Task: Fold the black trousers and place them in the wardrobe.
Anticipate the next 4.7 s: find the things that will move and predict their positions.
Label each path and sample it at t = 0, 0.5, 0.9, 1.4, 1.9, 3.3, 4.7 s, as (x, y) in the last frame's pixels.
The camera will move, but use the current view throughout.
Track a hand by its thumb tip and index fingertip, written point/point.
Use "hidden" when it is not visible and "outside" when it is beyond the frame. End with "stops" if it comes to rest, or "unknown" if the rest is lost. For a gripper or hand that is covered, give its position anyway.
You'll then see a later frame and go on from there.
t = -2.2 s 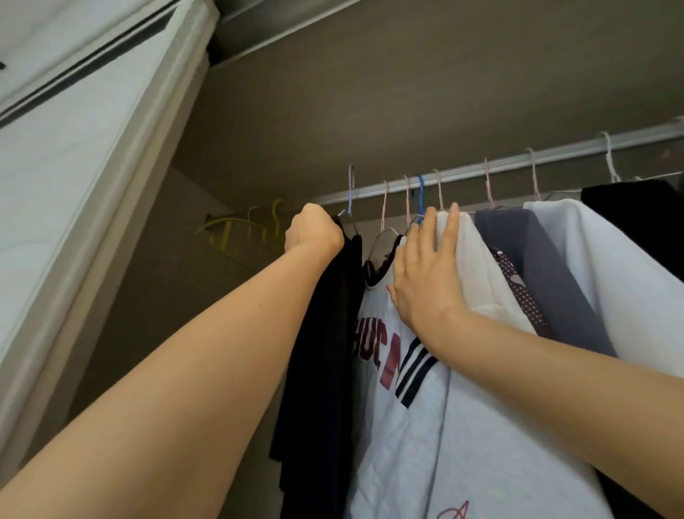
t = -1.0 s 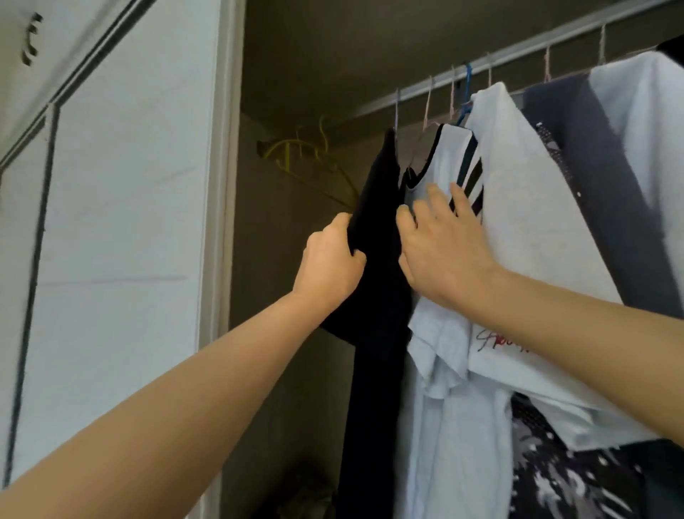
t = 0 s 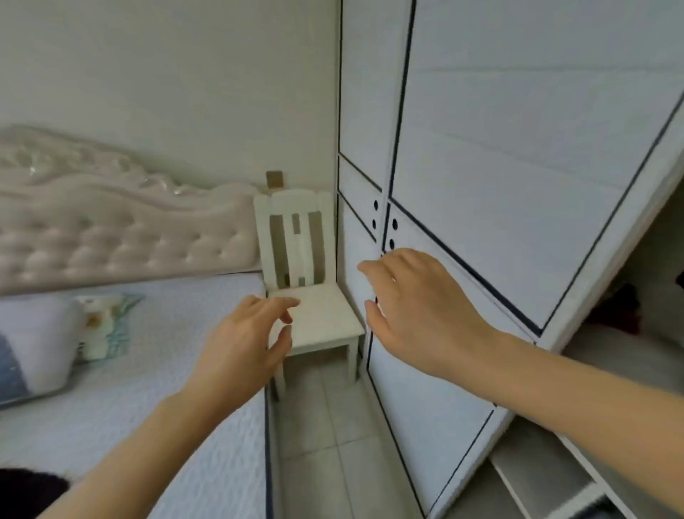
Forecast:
left hand: (291, 327)/(300, 298) (88, 509)/(94, 484) outside outside outside outside outside
right hand: (377, 303)/(374, 279) (183, 418)/(180, 405) (124, 514)/(118, 512) outside outside outside outside

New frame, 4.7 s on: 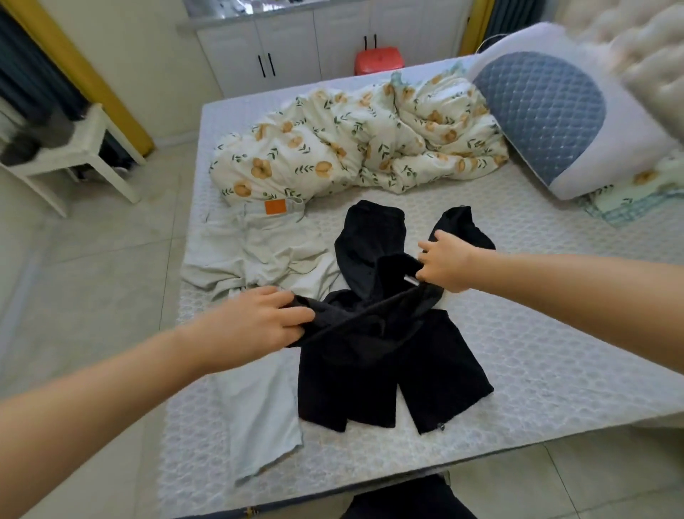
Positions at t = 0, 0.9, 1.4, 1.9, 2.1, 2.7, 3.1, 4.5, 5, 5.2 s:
black drawstring trousers: (369, 305) (667, 176) outside hidden hidden hidden hidden outside outside outside
left hand: (277, 330)/(287, 339) outside unknown
right hand: (440, 274)/(424, 272) outside unknown

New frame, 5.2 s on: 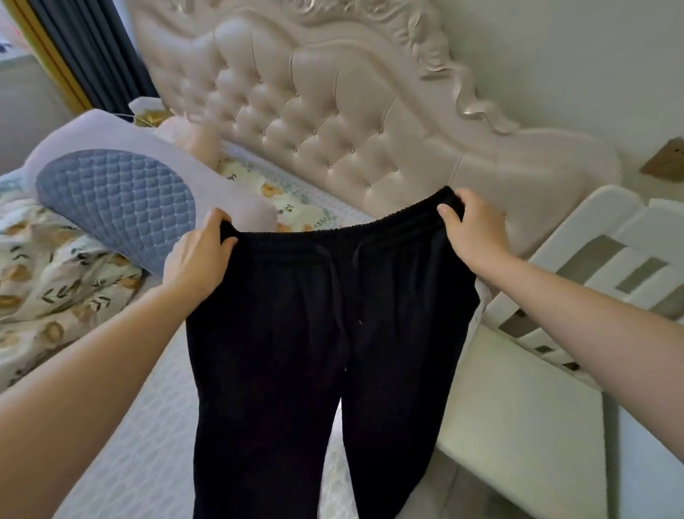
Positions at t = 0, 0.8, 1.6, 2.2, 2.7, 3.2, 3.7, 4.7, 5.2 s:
black drawstring trousers: (331, 369) (354, 283) (353, 296) (345, 304) (332, 317) (321, 312) (311, 313) (314, 306) (319, 312)
left hand: (231, 235)/(225, 224) (296, 206)/(293, 199) (332, 262)/(339, 249) (345, 261)/(351, 259) (346, 294)/(344, 290) (287, 279)/(289, 284) (265, 291)/(268, 299) (291, 258)/(284, 249) (285, 265)/(286, 242)
right hand: (444, 202)/(453, 193) (404, 194)/(407, 192) (398, 243)/(406, 247) (349, 244)/(350, 247) (339, 268)/(316, 255) (315, 246)/(306, 242) (295, 261)/(286, 241) (331, 235)/(335, 225) (350, 241)/(349, 245)

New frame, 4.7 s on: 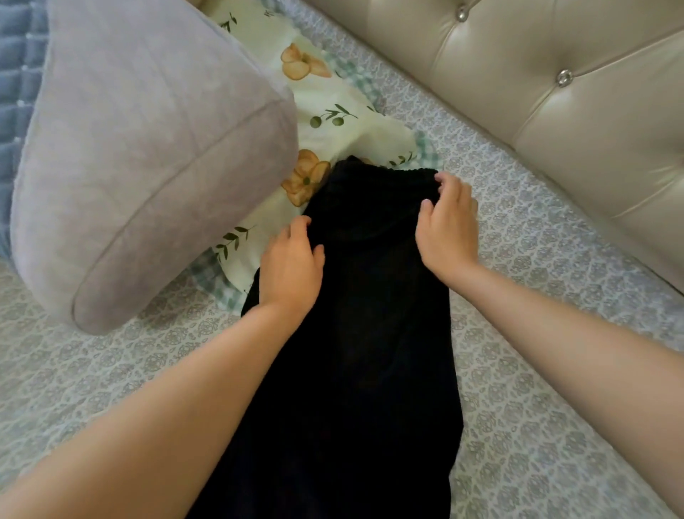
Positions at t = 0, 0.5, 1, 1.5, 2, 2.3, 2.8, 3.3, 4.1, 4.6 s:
black drawstring trousers: (353, 369) (362, 369) (359, 460) (333, 504) outside outside outside outside outside outside
left hand: (319, 241)/(307, 216) (307, 249)/(319, 196) (320, 410)/(253, 355) (218, 423)/(214, 433) (236, 511)/(229, 474) outside/(202, 517) outside outside outside outside
right hand: (426, 199)/(440, 176) (463, 217)/(457, 227) (451, 400)/(461, 385) (452, 440)/(447, 437) outside outside outside outside outside outside

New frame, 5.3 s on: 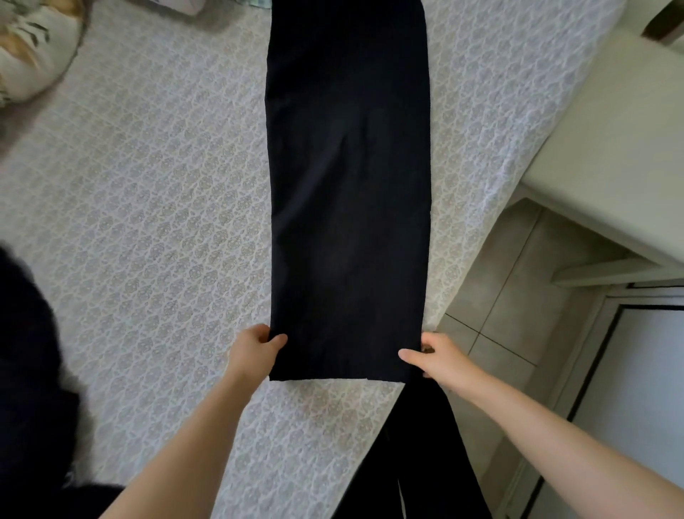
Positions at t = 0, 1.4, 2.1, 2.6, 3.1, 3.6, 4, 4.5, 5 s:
black drawstring trousers: (351, 171) (346, 129) (349, 139) (350, 145) (352, 151) (351, 190) (342, 131) (341, 115) (342, 118)
left hand: (281, 336)/(278, 347) (251, 235)/(266, 231) (278, 288)/(276, 287) (280, 289)/(273, 290) (279, 298)/(275, 302) (276, 383)/(271, 389) (253, 273)/(257, 272) (286, 187)/(273, 190) (297, 226)/(293, 231)
right hand: (399, 351)/(397, 350) (459, 206)/(447, 205) (414, 273)/(419, 275) (427, 286)/(433, 285) (436, 282)/(434, 289) (465, 359)/(471, 352) (458, 257)/(454, 256) (430, 159)/(422, 175) (415, 188)/(415, 184)

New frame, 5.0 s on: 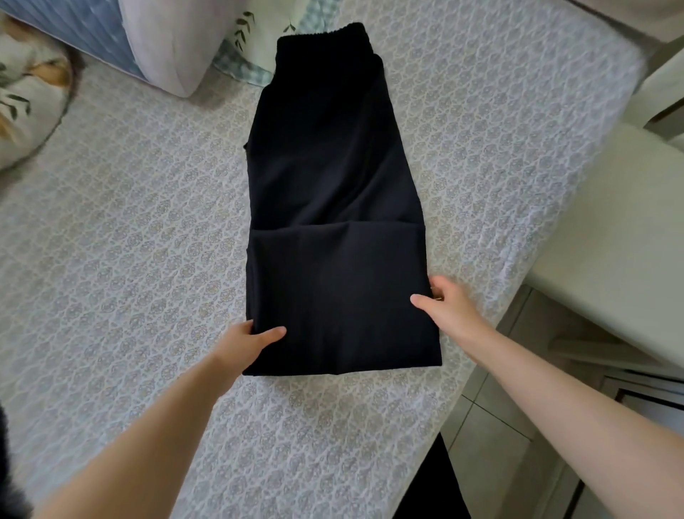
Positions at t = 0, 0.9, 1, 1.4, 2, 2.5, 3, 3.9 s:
black drawstring trousers: (337, 214) (332, 210) (332, 212) (333, 220) (331, 193) (336, 190) (333, 206) (336, 212)
left hand: (283, 328)/(279, 327) (261, 262)/(255, 273) (260, 235)/(252, 246) (265, 131)/(243, 124) (276, 61)/(270, 61) (345, 159)/(331, 118) (392, 222)/(374, 206) (415, 241)/(396, 211)
right hand: (412, 295)/(412, 287) (409, 226)/(414, 235) (411, 203)/(414, 210) (389, 127)/(396, 129) (383, 120)/(382, 131) (407, 141)/(401, 146) (402, 211)/(404, 216) (445, 202)/(433, 219)

